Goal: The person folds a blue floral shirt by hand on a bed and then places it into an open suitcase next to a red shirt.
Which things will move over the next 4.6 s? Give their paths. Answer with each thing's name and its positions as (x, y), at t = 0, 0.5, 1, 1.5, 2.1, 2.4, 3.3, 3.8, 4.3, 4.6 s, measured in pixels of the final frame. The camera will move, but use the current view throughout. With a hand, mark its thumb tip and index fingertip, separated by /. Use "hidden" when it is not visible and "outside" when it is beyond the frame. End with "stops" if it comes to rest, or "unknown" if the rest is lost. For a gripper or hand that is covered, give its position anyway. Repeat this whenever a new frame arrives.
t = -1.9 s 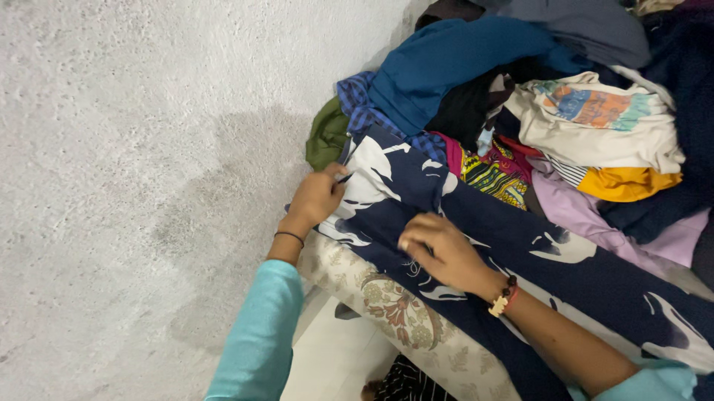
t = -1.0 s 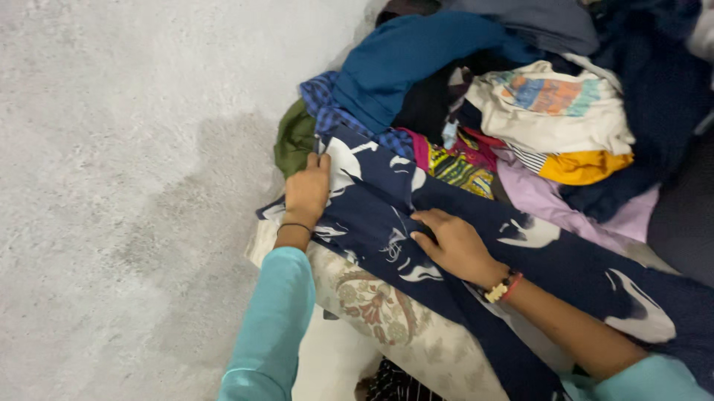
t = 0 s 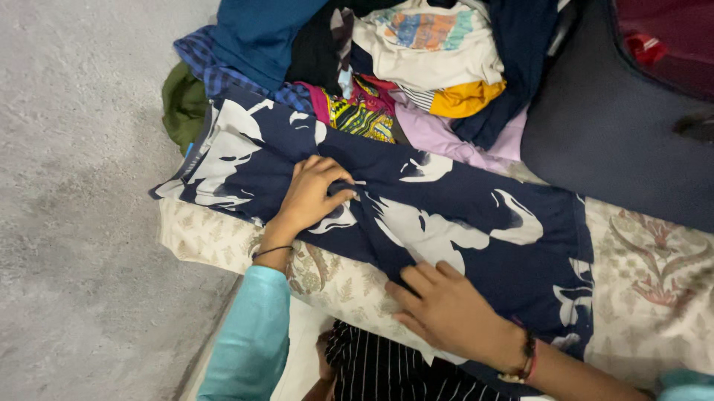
navy blue shirt with white floral print: (396, 212) (394, 221) (393, 218) (386, 212) (379, 213) (377, 210) (386, 216) (382, 210) (370, 207) (370, 206)
left hand: (352, 198)/(349, 185) (350, 190)/(350, 182) (349, 189)/(349, 182) (346, 188)/(347, 179) (343, 185)/(340, 174) (342, 182)/(342, 171) (370, 210)/(373, 197) (409, 260)/(417, 220) (464, 299)/(456, 280) (470, 263)/(467, 252)
right hand: (402, 316)/(392, 286) (442, 319)/(429, 298) (432, 325)/(437, 316) (508, 250)/(495, 228) (567, 286)/(551, 258) (574, 259)/(569, 240) (573, 258)/(576, 243) (555, 258)/(560, 233) (549, 344)/(557, 322) (560, 357)/(569, 339)

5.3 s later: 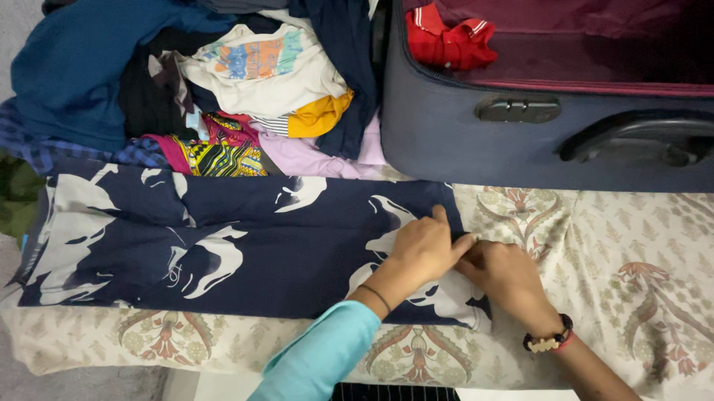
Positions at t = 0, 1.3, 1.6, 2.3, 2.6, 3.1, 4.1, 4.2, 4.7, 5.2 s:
navy blue shirt with white floral print: (254, 243) (213, 244) (198, 242) (148, 238) (144, 233) (157, 239) (125, 255) (132, 253) (135, 244) (130, 254)
left hand: (469, 238)/(435, 222) (326, 216)/(324, 174) (289, 222)/(296, 185) (56, 233)/(71, 175) (32, 237)/(51, 180) (1, 236)/(17, 198) (231, 332)/(213, 320) (237, 327)/(220, 319) (224, 337)/(220, 331) (232, 302)/(207, 293)
right hand: (458, 263)/(471, 262) (341, 298)/(335, 255) (286, 310)/(277, 257) (44, 321)/(24, 273) (6, 318)/outside (44, 312)/(25, 289) (260, 200)/(259, 205) (257, 188)/(264, 203) (253, 168)/(262, 181) (248, 178)/(262, 199)

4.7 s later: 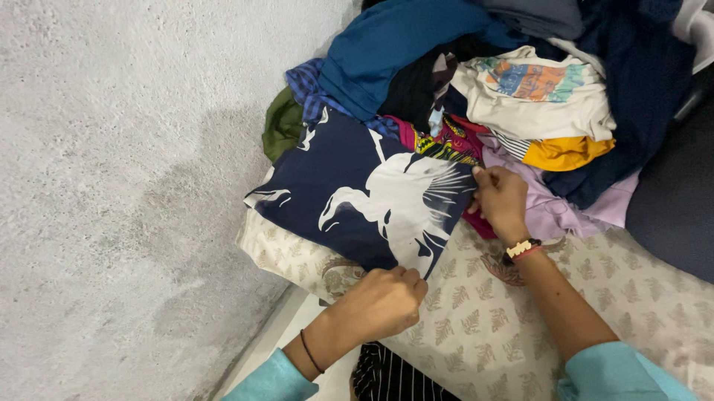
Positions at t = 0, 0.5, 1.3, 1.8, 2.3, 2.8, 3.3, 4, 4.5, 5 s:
navy blue shirt with white floral print: (366, 194) (362, 200) (430, 204) (491, 230) (491, 244) (486, 247) (490, 243) (494, 241) (494, 240) (480, 249)
left hand: (409, 305)/(408, 298) (435, 282)/(415, 263) (516, 309)/(512, 274) (612, 352)/(612, 325) (499, 217)/(495, 177) (464, 201)/(460, 170) (450, 295)/(472, 250) (376, 250)/(402, 234) (445, 242)/(447, 221) (471, 202)/(451, 161)
right hand: (475, 171)/(474, 185) (470, 179)/(469, 201) (563, 156)/(548, 172) (628, 197)/(642, 213) (523, 259)/(533, 219) (581, 276)/(589, 240) (546, 368)/(554, 342) (584, 372)/(582, 357) (546, 308)/(545, 277) (528, 252)/(545, 216)

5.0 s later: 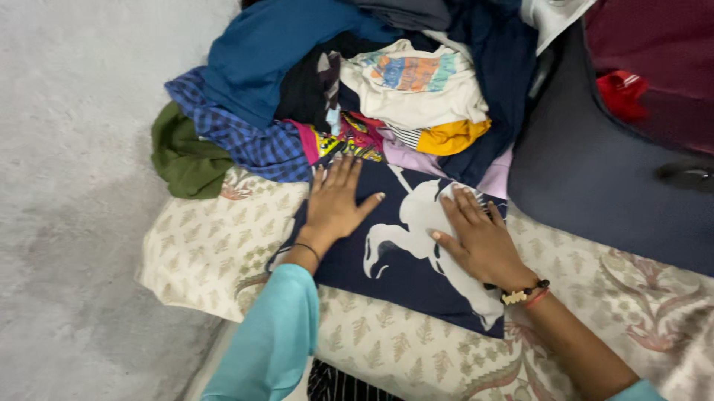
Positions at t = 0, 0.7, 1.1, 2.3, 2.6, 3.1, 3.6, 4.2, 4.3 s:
navy blue shirt with white floral print: (397, 241) (395, 240) (392, 228) (395, 239) (395, 238) (384, 229) (362, 212) (352, 221) (350, 221)
left hand: (381, 197)/(357, 160) (369, 200)/(367, 182) (424, 318)/(421, 296) (426, 270)/(424, 266) (405, 237)/(405, 209) (412, 244)/(411, 209) (326, 246)/(327, 198) (297, 228)/(304, 206) (289, 223)/(298, 209)
right hand: (438, 235)/(447, 198) (468, 292)/(470, 268) (478, 338)/(475, 319) (494, 273)/(513, 300) (501, 257)/(497, 249) (457, 218)/(465, 181) (348, 186)/(360, 153) (306, 214)/(317, 177) (303, 209)/(314, 181)

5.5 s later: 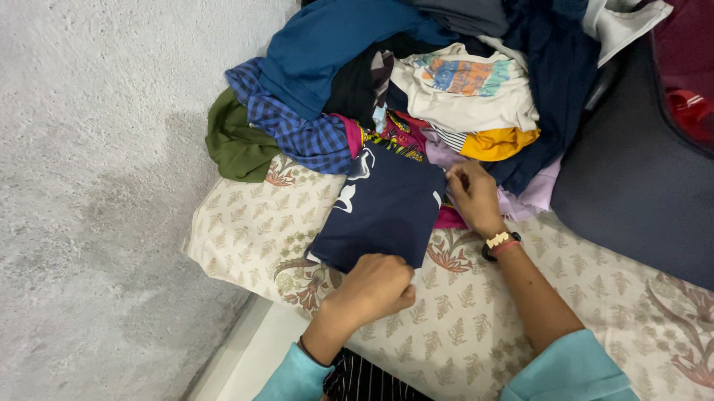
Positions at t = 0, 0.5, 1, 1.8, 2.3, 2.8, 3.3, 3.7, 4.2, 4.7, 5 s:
navy blue shirt with white floral print: (382, 212) (383, 215) (377, 223) (388, 219) (388, 219) (388, 219) (387, 219) (419, 247) (450, 235) (462, 211) (455, 247)
left hand: (409, 287)/(396, 288) (416, 277)/(400, 280) (399, 215)/(379, 178) (370, 227)/(352, 185) (368, 256)/(345, 196) (358, 266)/(351, 193) (432, 213)/(458, 208) (434, 187)/(447, 185) (422, 188)/(435, 157) (399, 207)/(409, 200) (390, 279)/(399, 264)
right hand: (451, 175)/(452, 173) (454, 173)/(457, 167) (407, 202)/(410, 170) (423, 228)/(428, 190) (387, 277)/(376, 245) (409, 303)/(394, 288) (401, 270)/(422, 279) (474, 260)/(476, 271) (498, 242)/(492, 220) (530, 242)/(514, 219) (514, 314)/(494, 278)

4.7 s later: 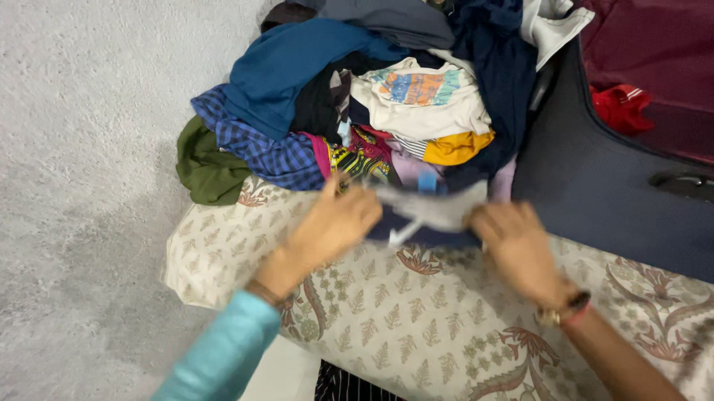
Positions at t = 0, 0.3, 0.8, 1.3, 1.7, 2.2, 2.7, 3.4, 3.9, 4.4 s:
navy blue shirt with white floral print: (422, 217) (421, 252) (423, 253) (417, 252) (422, 258) (422, 255) (417, 253) stops
left hand: (364, 220)/(372, 212) (364, 290)/(371, 275) (359, 207)/(350, 209) (352, 204)/(347, 195) (390, 242)/(399, 216) (416, 236)/(407, 210) (424, 246)/(410, 227) (416, 234)/(413, 225) (417, 229)/(409, 222) (407, 223)/(396, 209)
right hand: (489, 240)/(471, 220) (485, 310)/(462, 278) (481, 221)/(489, 214) (477, 221)/(481, 213) (451, 245)/(451, 218) (448, 228)/(447, 210) (435, 215)/(436, 208) (441, 233)/(431, 225) (433, 222)/(439, 220) (417, 245)/(416, 211)

